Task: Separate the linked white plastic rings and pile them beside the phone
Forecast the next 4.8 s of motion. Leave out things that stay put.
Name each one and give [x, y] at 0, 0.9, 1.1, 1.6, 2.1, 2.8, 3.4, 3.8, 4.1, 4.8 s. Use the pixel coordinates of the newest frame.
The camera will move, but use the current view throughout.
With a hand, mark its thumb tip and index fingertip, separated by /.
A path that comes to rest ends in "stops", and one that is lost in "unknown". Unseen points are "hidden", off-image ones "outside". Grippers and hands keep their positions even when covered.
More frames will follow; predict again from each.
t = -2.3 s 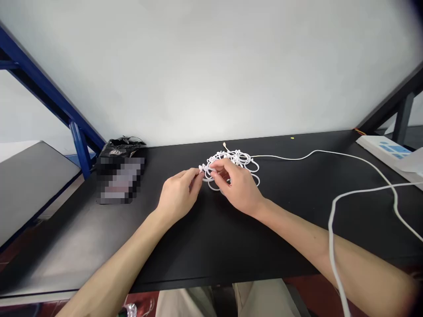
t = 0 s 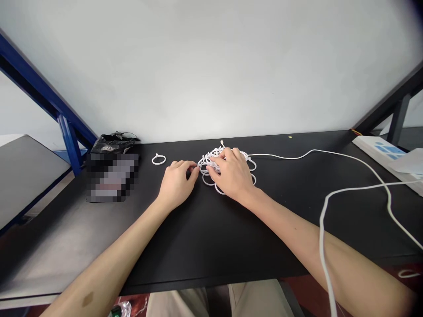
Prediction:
white plastic ring: hidden [203, 166] [206, 167] [206, 172] [202, 174] [201, 180] [159, 160] [162, 161] stops
left hand: [198, 168]/[198, 168] [199, 173]/[198, 176] [207, 180]/[205, 183] [200, 169]/[201, 173] [196, 169]/[196, 172] [198, 175]/[202, 177] [157, 157]/[155, 161] [174, 159]/[176, 160] [203, 173]/[201, 174] [200, 171]/[198, 170]
right hand: [209, 165]/[210, 163] [205, 167]/[206, 164] [210, 164]/[207, 168] [208, 166]/[207, 165] [207, 173]/[203, 168] [208, 175]/[203, 176] [208, 185]/[217, 184] [210, 181]/[213, 186] [204, 183]/[205, 188] [210, 175]/[209, 173]

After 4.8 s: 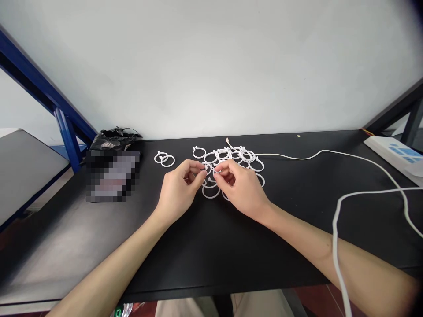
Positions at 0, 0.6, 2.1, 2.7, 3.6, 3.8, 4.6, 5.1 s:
white plastic ring: [210, 177] [209, 179] [163, 155] stops
white plastic ring: hidden hidden [216, 172] [213, 171] [185, 157] [163, 158] [158, 163] [158, 163]
left hand: [206, 171]/[204, 170] [205, 174]/[203, 178] [213, 179]/[209, 171] [206, 176]/[203, 179] [182, 159]/[181, 162] [165, 157]/[163, 157] [207, 173]/[209, 183] [206, 173]/[206, 173]
right hand: [216, 175]/[216, 173] [215, 176]/[211, 176] [219, 172]/[220, 176] [217, 175]/[215, 177] [217, 173]/[216, 171] [217, 180]/[219, 180] [213, 181]/[209, 180] [217, 177]/[212, 170]

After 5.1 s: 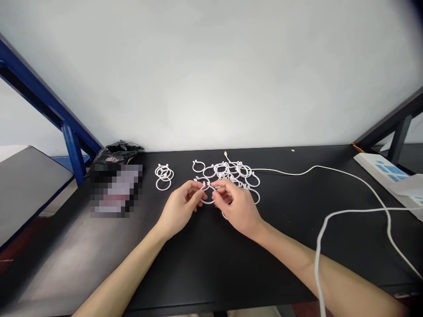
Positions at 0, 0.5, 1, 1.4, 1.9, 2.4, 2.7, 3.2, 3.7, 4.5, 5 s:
white plastic ring: [208, 194] [208, 196] [209, 201] [180, 179] [169, 180] stops
white plastic ring: hidden hidden hidden [228, 211] [215, 209] [207, 199] [209, 197] [208, 200] [207, 197] stops
left hand: [205, 190]/[205, 189] [204, 194]/[206, 193] [205, 200]/[210, 200] [177, 175]/[177, 176] [206, 196]/[208, 195] [203, 196]/[207, 190] [205, 195]/[206, 192] [205, 197]/[206, 197] [202, 195]/[205, 195] stops
right hand: [215, 194]/[210, 187] [214, 195]/[212, 194] [214, 198]/[211, 200] [226, 195]/[222, 198] [218, 198]/[215, 200] [213, 197]/[215, 196] [214, 194]/[213, 192] [214, 196]/[212, 196] [213, 193]/[212, 193] [214, 194]/[210, 190] [214, 193]/[208, 191]

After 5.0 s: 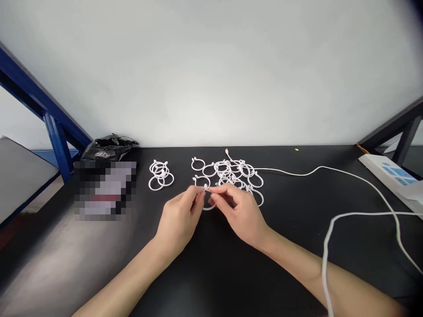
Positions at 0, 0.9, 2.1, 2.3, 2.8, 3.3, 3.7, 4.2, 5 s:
white plastic ring: [208, 199] [177, 181] stops
white plastic ring: [202, 182] [202, 190] [207, 199] [199, 185] [160, 181] [163, 195] stops
white plastic ring: hidden hidden hidden hidden [224, 189] [210, 190] [209, 192] [209, 194] [204, 197]
left hand: [201, 195]/[203, 196] [203, 189]/[203, 187] [201, 194]/[205, 192] [191, 182]/[194, 181] [168, 174]/[165, 167] [206, 187]/[206, 189] [206, 188]/[207, 188] [204, 192]/[205, 192] [199, 187]/[202, 190]
right hand: [215, 194]/[207, 192] [209, 203]/[199, 205] [214, 197]/[209, 196] [220, 185]/[215, 180] [223, 188]/[224, 186] [210, 198]/[208, 200] [217, 190]/[215, 186] [217, 191]/[214, 191] [218, 185]/[218, 187]

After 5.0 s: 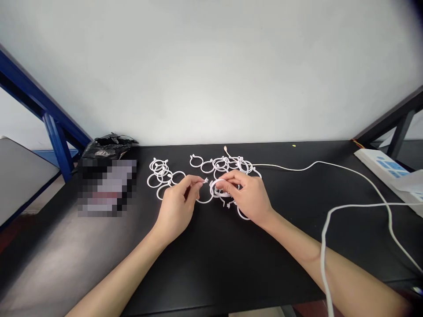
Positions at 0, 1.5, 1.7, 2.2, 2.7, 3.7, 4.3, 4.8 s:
white plastic ring: [205, 192] [208, 190] [209, 192] [207, 191] [169, 178] stops
white plastic ring: hidden [218, 206] [218, 206] [218, 206] [218, 205] [210, 188] [211, 195] [169, 177]
left hand: [200, 183]/[203, 186] [201, 186]/[200, 188] [202, 187]/[204, 187] [202, 187]/[205, 187] [172, 173]/[171, 170] [203, 188]/[206, 186] [202, 190]/[210, 188] [172, 172]/[175, 171]
right hand: [219, 180]/[218, 183] [215, 190]/[212, 186] [216, 190]/[212, 189] [215, 188]/[209, 185] [217, 197]/[220, 195] [217, 187]/[215, 186] [217, 192]/[213, 193] [219, 192]/[220, 187]

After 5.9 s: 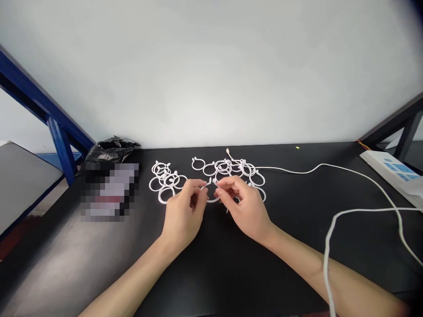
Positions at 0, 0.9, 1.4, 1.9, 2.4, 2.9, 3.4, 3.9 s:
white plastic ring: [212, 191] [211, 193] [172, 178] [170, 179] [170, 179] [170, 179] [170, 179] hidden
white plastic ring: hidden hidden [237, 199] [219, 194] [209, 195] [210, 197] [211, 198] [162, 174]
left hand: [204, 190]/[204, 187] [202, 191]/[205, 189] [174, 176]/[173, 171] [211, 199]/[215, 189] [202, 191]/[202, 192] [204, 193]/[204, 196] [204, 193]/[206, 195] [167, 172]/[165, 171]
right hand: [218, 191]/[216, 187] [220, 188]/[214, 187] [235, 199]/[223, 194] [225, 191]/[217, 178] [217, 196]/[221, 187] [218, 196]/[214, 193] [218, 195]/[211, 192] [234, 209]/[230, 208]

